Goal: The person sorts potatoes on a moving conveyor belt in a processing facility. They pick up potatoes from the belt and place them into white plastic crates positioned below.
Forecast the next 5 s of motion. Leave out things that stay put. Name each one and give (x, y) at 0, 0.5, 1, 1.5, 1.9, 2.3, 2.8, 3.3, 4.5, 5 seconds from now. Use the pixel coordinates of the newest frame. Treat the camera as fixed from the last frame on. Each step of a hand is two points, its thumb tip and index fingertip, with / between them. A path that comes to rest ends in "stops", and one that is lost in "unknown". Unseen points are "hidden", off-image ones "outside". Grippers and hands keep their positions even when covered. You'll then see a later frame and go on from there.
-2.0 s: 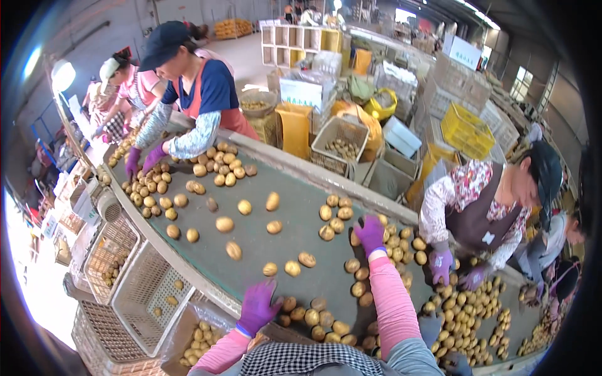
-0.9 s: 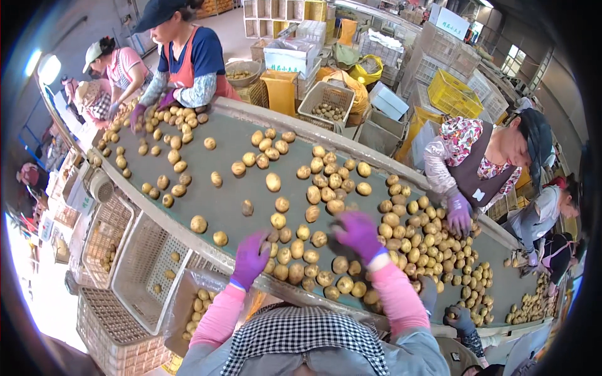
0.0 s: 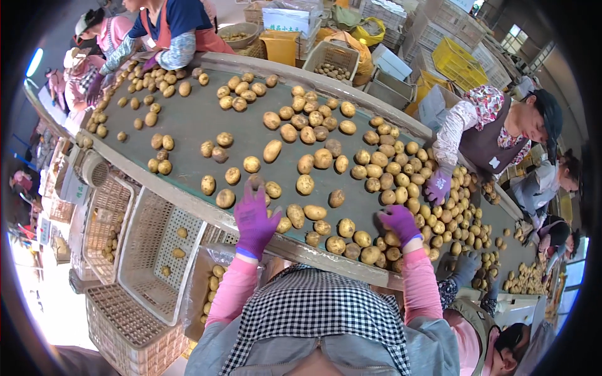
large oval tan potato: hidden hidden hidden hidden hidden hidden hidden (310, 179) (399, 167) (402, 167)
left hand: (279, 211)/(262, 186) (279, 216)/(266, 194) (276, 217)/(259, 193) (282, 216)/(267, 189) (282, 213)/(267, 189) (288, 218)/(276, 195) (306, 224)/(303, 205) (267, 211)/(252, 193) (289, 220)/(277, 199) (293, 211)/(280, 194)
right hand: (377, 215)/(384, 216) (290, 117)/(302, 108) (333, 208)/(338, 203) (307, 116)/(309, 107) (303, 167)/(301, 155) (382, 194)/(388, 188) (298, 123)/(296, 110) (314, 186)/(304, 169) (393, 179)/(398, 148) (395, 181)/(402, 151)

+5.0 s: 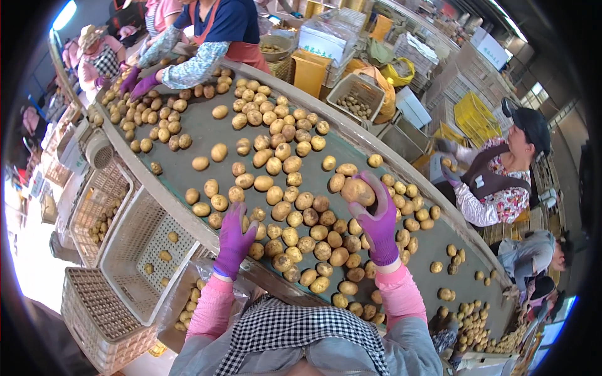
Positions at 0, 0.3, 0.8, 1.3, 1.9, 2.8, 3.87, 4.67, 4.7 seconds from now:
large oval tan potato: (358, 192) (384, 214) (403, 110) hidden hidden hidden hidden hidden hidden
bunch of yellow potatoes: hidden hidden hidden (281, 188) (381, 263) (399, 307) hidden hidden hidden
left hand: (252, 224)/(242, 205) (255, 220)/(246, 205) (257, 215)/(251, 202) (239, 171)/(236, 162) (370, 250)/(374, 246) (276, 235)/(266, 212) (297, 250)/(289, 231) (319, 213)/(323, 205) (318, 214)/(322, 205)
right hand: (348, 205)/(361, 174) (365, 227)/(390, 200) (387, 110)/(409, 93) (289, 142)/(286, 127) (383, 256)/(371, 245) (330, 289)/(333, 274) (393, 289)/(401, 278) (385, 279)/(396, 267) (386, 282)/(396, 270)

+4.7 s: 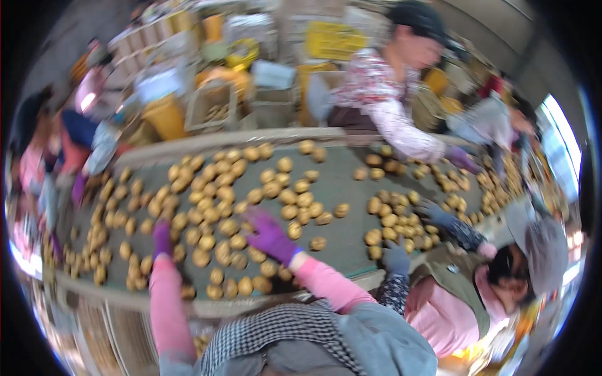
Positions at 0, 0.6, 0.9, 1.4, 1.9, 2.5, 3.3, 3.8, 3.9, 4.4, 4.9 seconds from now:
left hand: (169, 225)/(169, 216) (192, 265)/(180, 255) (202, 271)/(187, 263) (300, 256)/(278, 242) (282, 273)/(264, 261) (303, 269)/(281, 261) (364, 261)/(357, 248) (362, 262)/(352, 250) (366, 261)/(356, 249) (420, 246)/(414, 232) (373, 251)/(358, 245)
right hand: (246, 230)/(245, 212) (252, 266)/(242, 249) (248, 271)/(242, 259) (320, 209)/(317, 201) (239, 199)/(239, 188) (336, 256)/(331, 250) (393, 249)/(390, 244) (423, 227)/(422, 225) (432, 222)/(431, 219) (399, 187)/(394, 182) (416, 190)/(409, 175)

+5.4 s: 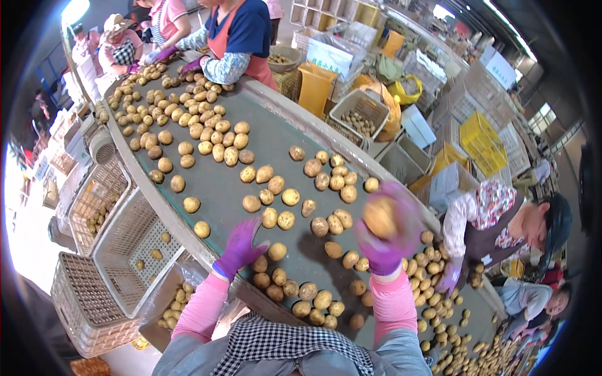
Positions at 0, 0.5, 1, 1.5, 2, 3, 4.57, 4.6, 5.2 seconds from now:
left hand: (268, 246)/(260, 218) (277, 244)/(266, 225) (322, 263)/(323, 256) (349, 301)/(352, 281) (282, 270)/(276, 249) (333, 297)/(320, 280) (428, 315)/(433, 302) (421, 305)/(423, 290) (412, 336)/(416, 322)
right hand: (356, 210)/(386, 184) (289, 187)/(294, 166) (350, 274)/(345, 265) (425, 324)/(425, 320) (363, 258)/(364, 250) (441, 306)/(441, 305) (445, 367)/(447, 362) (441, 369)/(442, 363) (436, 366)/(437, 360)

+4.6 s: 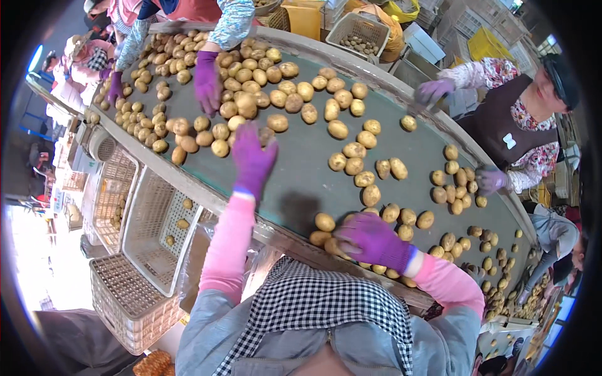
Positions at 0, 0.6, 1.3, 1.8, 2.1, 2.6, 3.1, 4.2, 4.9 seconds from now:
left hand: (283, 150)/(270, 130) (295, 193)/(290, 174) (339, 225)/(333, 205) (355, 239)/(351, 217) (371, 247)/(370, 225) (375, 230)/(370, 209) (369, 227)/(362, 210) (390, 164)/(376, 145) (289, 183)/(278, 171)
right hand: (341, 246)/(342, 237) (362, 252)/(368, 244) (354, 255)/(360, 248) (413, 281)/(417, 276) (464, 262)/(468, 257) (405, 224)/(405, 207) (423, 256)/(422, 246) (461, 259)/(461, 251) (451, 263)/(452, 258)

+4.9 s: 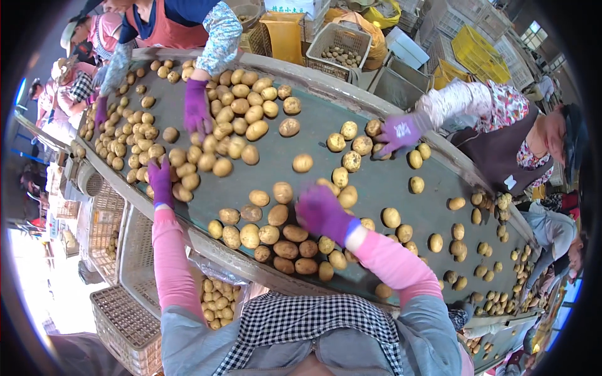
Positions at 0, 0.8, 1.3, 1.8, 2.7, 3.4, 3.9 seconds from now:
blemished brown potato: hidden hidden hidden hidden (386, 240) (433, 266) (459, 281)
bunch of yellow and brown potatoes: hidden (347, 214) (388, 275) (388, 275) hidden hidden hidden
left hand: (161, 158)/(154, 151) (317, 181)/(315, 166) (356, 214)/(357, 193) (227, 180)/(224, 176) (391, 243)/(394, 218) (317, 241)/(302, 221) (350, 253)/(333, 237)
right hand: (298, 215)/(300, 209) (321, 169)/(313, 163) (443, 222)/(444, 218) (346, 231)/(342, 219) (409, 261)/(414, 226) (447, 279)/(417, 248) (476, 278)/(444, 269)

